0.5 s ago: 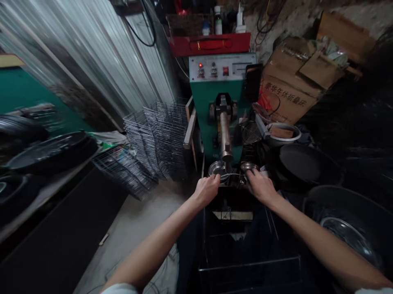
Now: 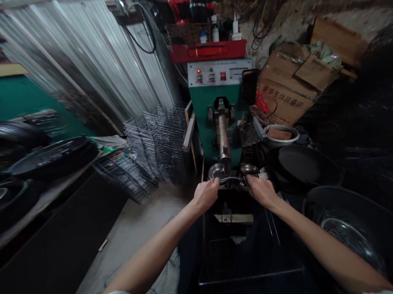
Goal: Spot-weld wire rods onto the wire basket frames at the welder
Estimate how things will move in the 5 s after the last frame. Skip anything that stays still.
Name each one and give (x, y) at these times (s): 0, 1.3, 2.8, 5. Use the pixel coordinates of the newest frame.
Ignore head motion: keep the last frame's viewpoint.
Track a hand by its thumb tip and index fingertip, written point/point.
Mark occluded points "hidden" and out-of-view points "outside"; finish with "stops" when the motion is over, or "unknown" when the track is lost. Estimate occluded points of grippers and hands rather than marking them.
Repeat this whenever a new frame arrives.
right hand: (249, 184)/(247, 181) (238, 177)/(237, 178) (245, 179)/(245, 184) (336, 238)/(340, 238)

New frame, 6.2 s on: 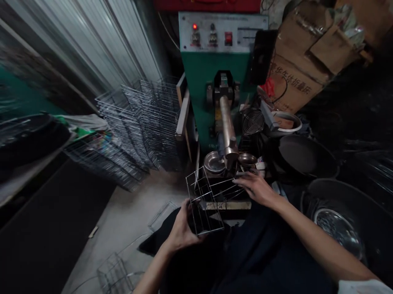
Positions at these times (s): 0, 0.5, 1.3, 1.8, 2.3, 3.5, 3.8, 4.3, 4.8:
wire basket frame: (212, 197) (212, 191) (207, 184) (208, 181) (212, 196) (206, 174) (203, 170) (196, 169) (194, 163)
thin wire rod: hidden hidden hidden hidden hidden (225, 187) (221, 185) (219, 182) (217, 178)
left hand: (205, 231)/(195, 199) (203, 223)/(194, 194) (198, 214)/(191, 187) (198, 209)/(188, 178) (203, 232)/(189, 196) (193, 221)/(171, 171) (188, 217)/(167, 166) (180, 212)/(157, 164) (174, 199)/(153, 158)
right hand: (242, 186)/(231, 183) (236, 180)/(230, 178) (234, 171)/(232, 171) (302, 179)/(303, 182) (321, 225)/(331, 233) (240, 187)/(233, 184) (241, 184)/(228, 181) (238, 180)/(227, 177) (236, 176)/(225, 175)

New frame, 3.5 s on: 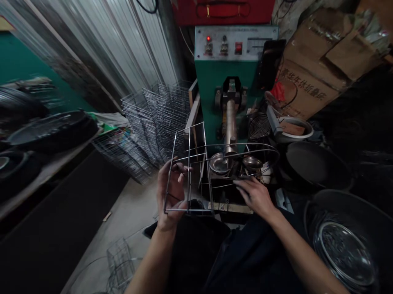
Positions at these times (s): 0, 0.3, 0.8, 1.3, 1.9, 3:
wire basket frame: (206, 170) (204, 167) (197, 165) (196, 160) (196, 154) (198, 147)
thin wire rod: (224, 185) (221, 184) (219, 181) (218, 177) (222, 175) hidden
left hand: (188, 206)/(174, 163) (183, 200)/(171, 158) (176, 194)/(163, 155) (173, 183)/(160, 149) (169, 170)/(163, 144) (169, 157)/(166, 132)
right hand: (239, 187)/(232, 183) (241, 185)/(229, 180) (238, 181)/(228, 177) (236, 176)/(225, 174) (243, 175)/(236, 174) (242, 172)/(234, 169)

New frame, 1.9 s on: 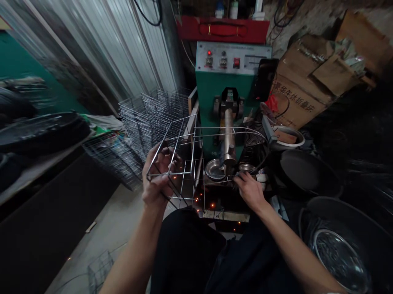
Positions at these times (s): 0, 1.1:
left hand: (170, 176)/(165, 151) (170, 164)/(168, 139)

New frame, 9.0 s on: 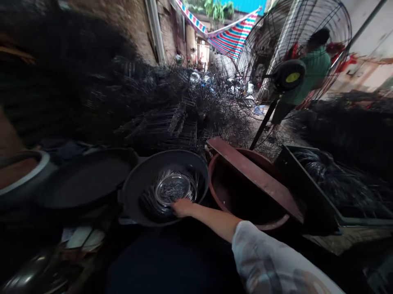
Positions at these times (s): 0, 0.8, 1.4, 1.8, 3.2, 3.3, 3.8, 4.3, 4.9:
right hand: (173, 216)/(172, 209) (166, 173)/(169, 174) (99, 178)/(113, 178) outside unknown

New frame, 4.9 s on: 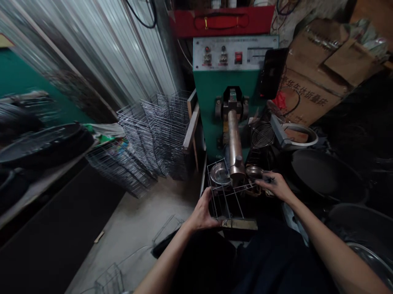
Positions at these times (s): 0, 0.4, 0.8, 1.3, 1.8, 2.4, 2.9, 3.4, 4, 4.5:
wire basket frame: (228, 191) (229, 190) (229, 189) (229, 190) (230, 189) (230, 188) (226, 188) (225, 191) (236, 207) (232, 213)
thin wire rod: hidden hidden hidden hidden hidden hidden hidden hidden (315, 190) (243, 200)
left hand: (223, 220)/(215, 187) (223, 218)/(217, 186) (223, 218)/(216, 185) (223, 217)/(216, 185) (224, 216)/(218, 186) (223, 215)/(216, 186) (225, 213)/(213, 186) (224, 218)/(212, 188) (224, 233)/(219, 203) (221, 245)/(214, 209)
right hand: (255, 181)/(267, 186) (255, 180)/(263, 185) (255, 180)/(261, 184) (255, 180)/(259, 182) (255, 179)/(257, 180) (258, 178)/(261, 180) (348, 281)/(356, 280) (346, 278)/(344, 271) (368, 207)/(363, 210) (271, 187)/(281, 196)

